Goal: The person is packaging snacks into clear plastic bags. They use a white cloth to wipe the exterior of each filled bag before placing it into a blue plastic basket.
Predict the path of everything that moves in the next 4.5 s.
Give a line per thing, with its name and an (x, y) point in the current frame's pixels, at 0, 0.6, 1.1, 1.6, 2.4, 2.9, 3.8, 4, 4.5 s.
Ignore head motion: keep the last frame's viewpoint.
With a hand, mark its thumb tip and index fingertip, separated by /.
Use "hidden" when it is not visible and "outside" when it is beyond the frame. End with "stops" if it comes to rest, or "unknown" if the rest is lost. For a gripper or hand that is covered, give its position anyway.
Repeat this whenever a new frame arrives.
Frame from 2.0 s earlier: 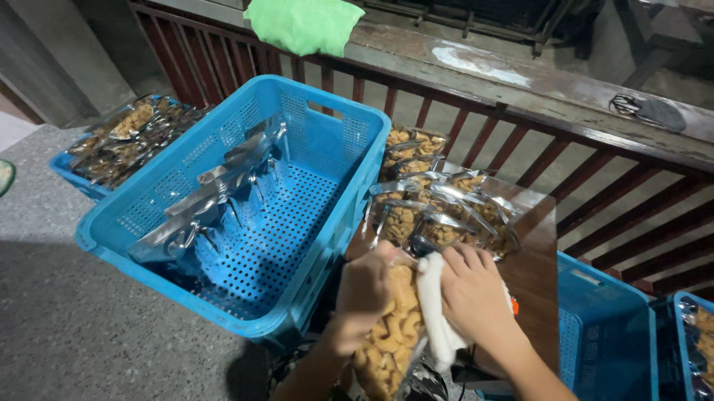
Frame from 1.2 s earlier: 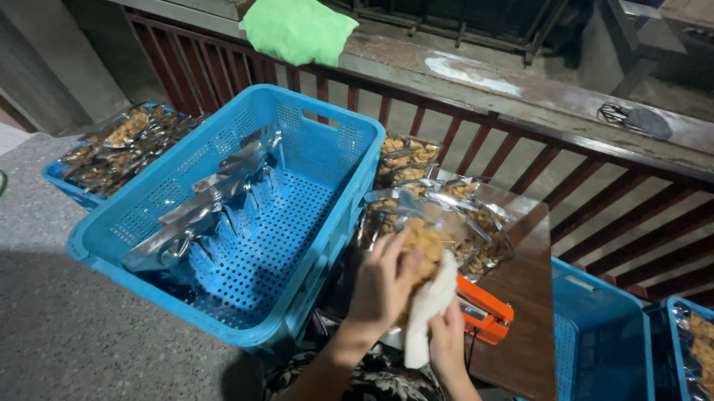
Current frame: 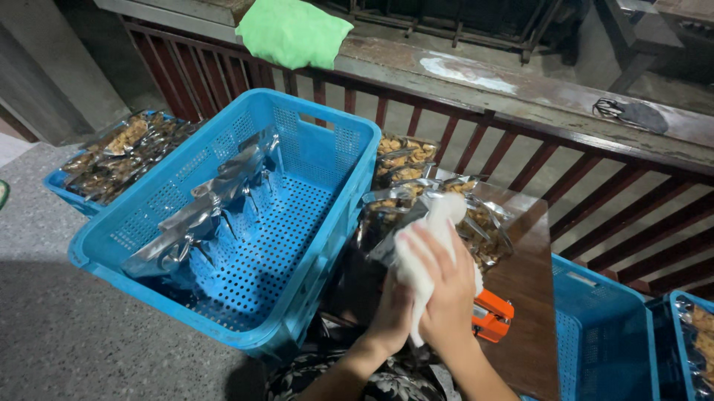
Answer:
white cloth: (426, 256) (411, 304) (454, 312) (439, 260) (443, 273) (420, 253) (399, 256) (373, 264) (350, 270)
clear and silver snack bag: (402, 247) (372, 241) (412, 256) (421, 248) (418, 217) (390, 221) (385, 216) stops
left hand: (407, 286)/(411, 263) (324, 247)/(369, 232) (366, 224)/(372, 216) (418, 263)/(416, 232) (411, 197)/(420, 188) (378, 210)/(379, 205) (401, 228)/(400, 212) (375, 241)/(375, 231) (338, 196)/(328, 199)
right hand: (398, 278)/(408, 237) (401, 305)/(427, 263) (439, 317)/(458, 289) (414, 258)/(440, 224) (433, 230)/(435, 200) (414, 222)/(407, 210) (415, 241)/(410, 216) (398, 258)/(395, 246) (397, 230)/(392, 235)

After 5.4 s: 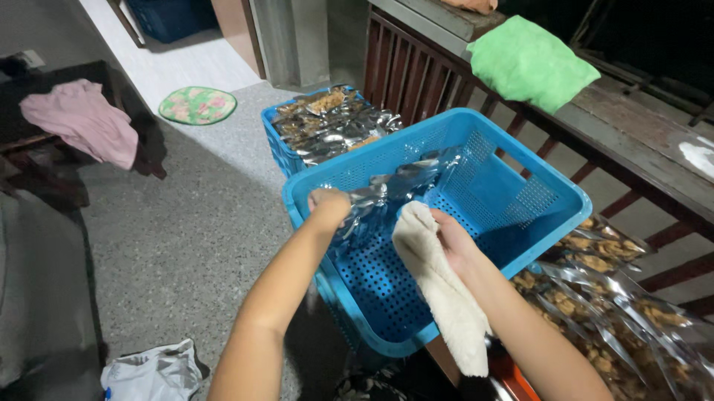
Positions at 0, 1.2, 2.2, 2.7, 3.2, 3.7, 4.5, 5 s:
white cloth: (440, 284) outside outside outside outside outside outside outside
clear and silver snack bag: (340, 221) outside outside outside outside outside outside outside
left hand: (342, 217)/(339, 219) outside/(639, 393) outside outside outside outside outside outside
right hand: (422, 214)/(419, 216) outside outside outside outside outside outside outside

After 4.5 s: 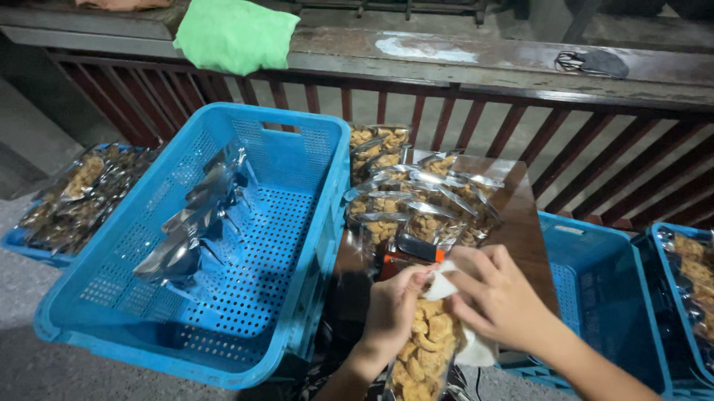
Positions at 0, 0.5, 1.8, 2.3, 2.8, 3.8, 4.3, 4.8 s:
white cloth: (460, 310) (480, 283) (443, 299) (456, 292) (457, 293) (428, 283) (449, 302) (493, 324)
clear and silver snack bag: (424, 343) (423, 332) (421, 346) (420, 331) (431, 299) (404, 242) (419, 246) (476, 243)
left hand: (421, 272)/(431, 266) (415, 269)/(421, 267) (414, 268)/(417, 278) (403, 252)/(407, 265) (403, 228)/(400, 215) (401, 268)/(385, 245) (429, 279)/(398, 250) (489, 281)/(461, 240)
right hand: (454, 300)/(449, 276) (505, 275)/(500, 267) (433, 280)/(442, 269) (466, 271)/(463, 267) (447, 300)/(443, 283) (423, 293)/(450, 254) (422, 290)/(465, 249) (520, 274)/(506, 270)

